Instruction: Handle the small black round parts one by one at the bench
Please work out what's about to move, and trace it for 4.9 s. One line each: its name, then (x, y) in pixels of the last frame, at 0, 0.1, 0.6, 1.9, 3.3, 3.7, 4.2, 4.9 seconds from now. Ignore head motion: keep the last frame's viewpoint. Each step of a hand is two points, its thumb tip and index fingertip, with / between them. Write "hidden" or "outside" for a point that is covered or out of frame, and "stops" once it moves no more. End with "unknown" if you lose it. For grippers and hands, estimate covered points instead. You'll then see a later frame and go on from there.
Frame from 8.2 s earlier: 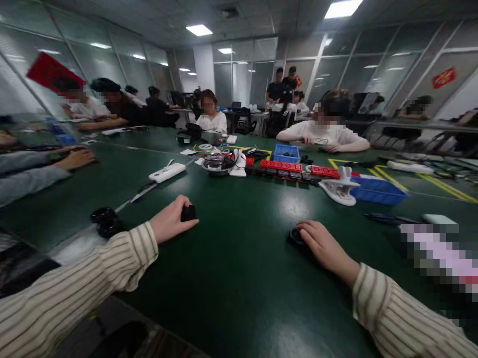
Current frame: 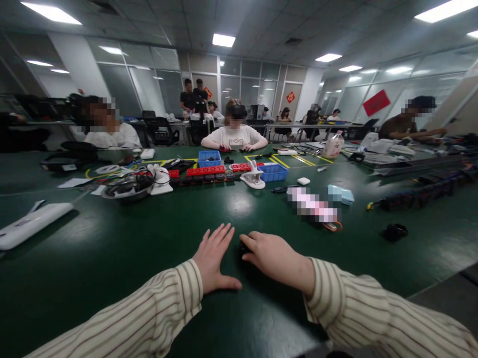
black round housing: (246, 247) (226, 241) (215, 227) (206, 235) (210, 236) (219, 234) (209, 236) (217, 239)
left hand: (241, 287)/(234, 231) (232, 271)/(224, 230) (220, 240)/(215, 231) (214, 250)/(216, 240) (217, 253)/(224, 233) (225, 254)/(222, 234) (219, 253)/(219, 240) (219, 254)/(221, 239)
right hand: (244, 258)/(240, 243) (223, 251)/(222, 234) (206, 243)/(207, 221) (215, 243)/(208, 242) (215, 249)/(206, 245) (209, 237)/(218, 227) (219, 246)/(213, 248) (212, 247)/(213, 239)

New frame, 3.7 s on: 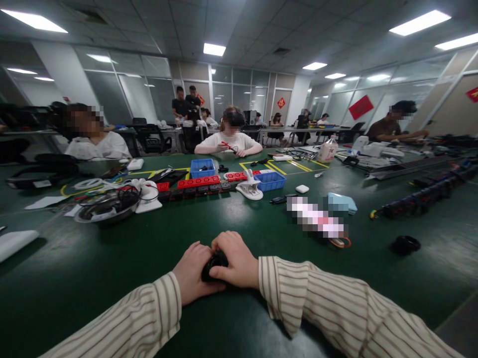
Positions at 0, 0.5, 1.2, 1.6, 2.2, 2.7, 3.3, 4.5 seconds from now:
black round housing: (214, 266) (202, 270) (211, 272) (212, 278) (210, 275) (212, 272) (201, 274) (215, 271)
left hand: (222, 286)/(218, 260) (214, 286)/(215, 267) (215, 287)/(217, 267) (218, 292)/(222, 257) (212, 287)/(217, 269) (219, 301)/(222, 258) (214, 294)/(218, 265) (218, 307)/(216, 251)
right hand: (202, 273)/(213, 254) (214, 282)/(207, 285) (207, 282)/(207, 271) (206, 292)/(201, 274) (207, 286)/(205, 275) (201, 293)/(205, 263) (211, 295)/(209, 298) (217, 253)/(218, 238)

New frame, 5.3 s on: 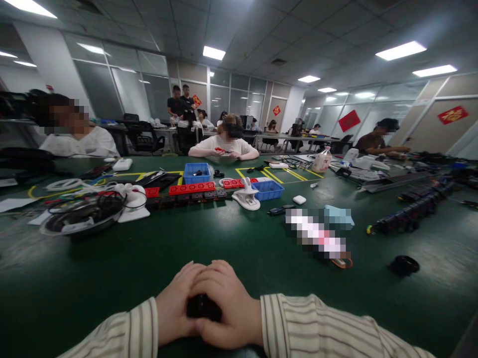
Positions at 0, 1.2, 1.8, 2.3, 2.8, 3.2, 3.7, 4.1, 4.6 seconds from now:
black round housing: (203, 306) (209, 296) (205, 308) (208, 295) (208, 298) (210, 292) (209, 293) (214, 294) (200, 305)
left hand: (211, 330)/(218, 280) (213, 334)/(214, 283) (209, 326)/(218, 282) (212, 312)/(207, 289) (208, 322)/(218, 280) (214, 339)/(214, 278) (210, 339)/(209, 275) (214, 342)/(211, 277) (206, 317)/(212, 291)
right hand: (196, 329)/(194, 303) (195, 316)/(205, 277) (204, 322)/(188, 299) (193, 313)/(209, 283) (208, 309)/(197, 281) (202, 298)/(202, 264) (216, 307)/(205, 273) (206, 318)/(213, 268) (206, 317)/(192, 308)

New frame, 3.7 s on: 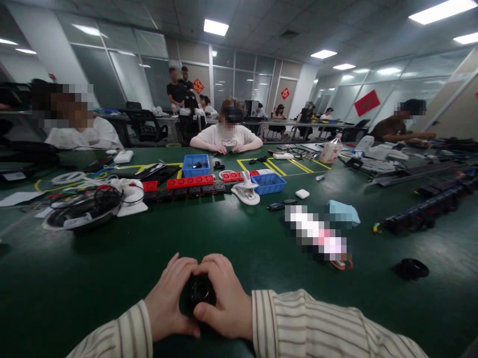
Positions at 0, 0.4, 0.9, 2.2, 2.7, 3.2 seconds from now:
black round housing: (199, 292) (205, 292) (190, 302) (190, 297) (177, 230) (179, 221)
left hand: (201, 332)/(202, 271) (204, 336)/(204, 272) (198, 312)/(205, 286) (200, 316)/(206, 276) (180, 239)/(179, 230) (184, 236)/(176, 210)
right hand: (196, 317)/(193, 274) (189, 322)/(203, 268) (191, 319)/(178, 309) (177, 312)/(172, 286) (172, 232)/(173, 224) (177, 221)/(183, 200)

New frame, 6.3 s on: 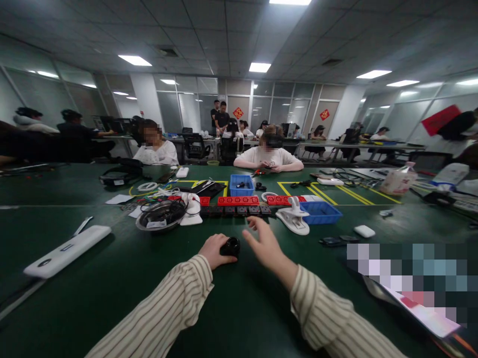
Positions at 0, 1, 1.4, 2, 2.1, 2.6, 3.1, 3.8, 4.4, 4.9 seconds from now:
right hand: (239, 234)/(244, 224) (228, 248)/(234, 244) (233, 257)/(230, 238) (230, 255)/(233, 244) (232, 257)/(230, 248) (229, 255)/(236, 239) (233, 261)/(226, 250) (232, 255)/(231, 247) (230, 253)/(237, 246) (232, 254)/(232, 244)

